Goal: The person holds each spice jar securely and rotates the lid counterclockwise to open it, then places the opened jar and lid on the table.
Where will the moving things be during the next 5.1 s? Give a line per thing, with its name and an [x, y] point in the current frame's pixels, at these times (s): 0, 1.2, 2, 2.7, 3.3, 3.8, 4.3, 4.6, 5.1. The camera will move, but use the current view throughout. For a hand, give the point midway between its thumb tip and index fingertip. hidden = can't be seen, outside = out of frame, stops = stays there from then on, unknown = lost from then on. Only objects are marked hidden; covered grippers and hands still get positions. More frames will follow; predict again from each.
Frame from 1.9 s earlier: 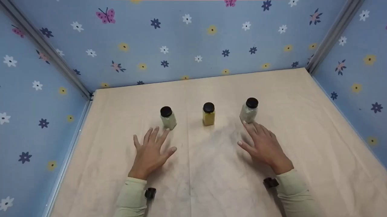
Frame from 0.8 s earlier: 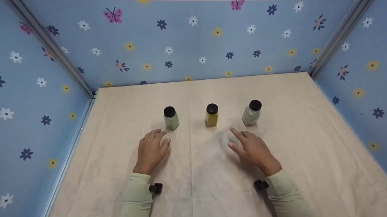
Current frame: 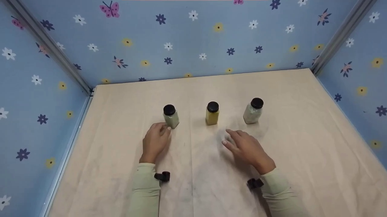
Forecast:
left hand: [164, 124] [162, 115] stops
right hand: [220, 133] [209, 133] [194, 125] [183, 118] [178, 113] [172, 107] [168, 105] stops

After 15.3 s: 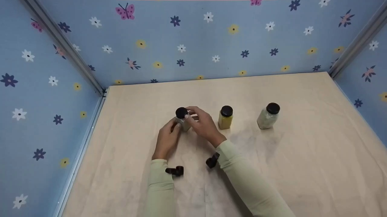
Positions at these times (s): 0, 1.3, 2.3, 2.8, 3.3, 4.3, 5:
black round jar lid: [181, 113] [185, 110] [194, 111] [197, 116] [197, 119] [195, 124] [197, 128]
right hand: [181, 110] [181, 108] [191, 110] [194, 115] [194, 117] [190, 123] [191, 124]

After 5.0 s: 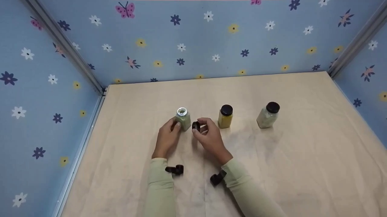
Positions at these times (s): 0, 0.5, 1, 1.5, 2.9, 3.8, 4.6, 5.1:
black round jar lid: [197, 127] [195, 130] [195, 132] [191, 137] [186, 142] [185, 144] stops
right hand: [191, 123] [189, 125] [189, 128] [186, 133] [181, 140] [181, 142] [182, 141] [189, 139]

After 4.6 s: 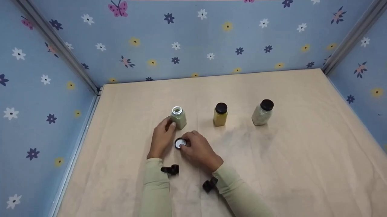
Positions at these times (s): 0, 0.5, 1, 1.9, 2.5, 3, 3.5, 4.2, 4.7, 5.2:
left hand: [169, 117] [168, 121] [172, 123] [180, 126] [194, 127] [202, 124] [207, 119] [211, 114] stops
right hand: [178, 140] [184, 137] [194, 135] [210, 128] [220, 123] [223, 121] [224, 120] stops

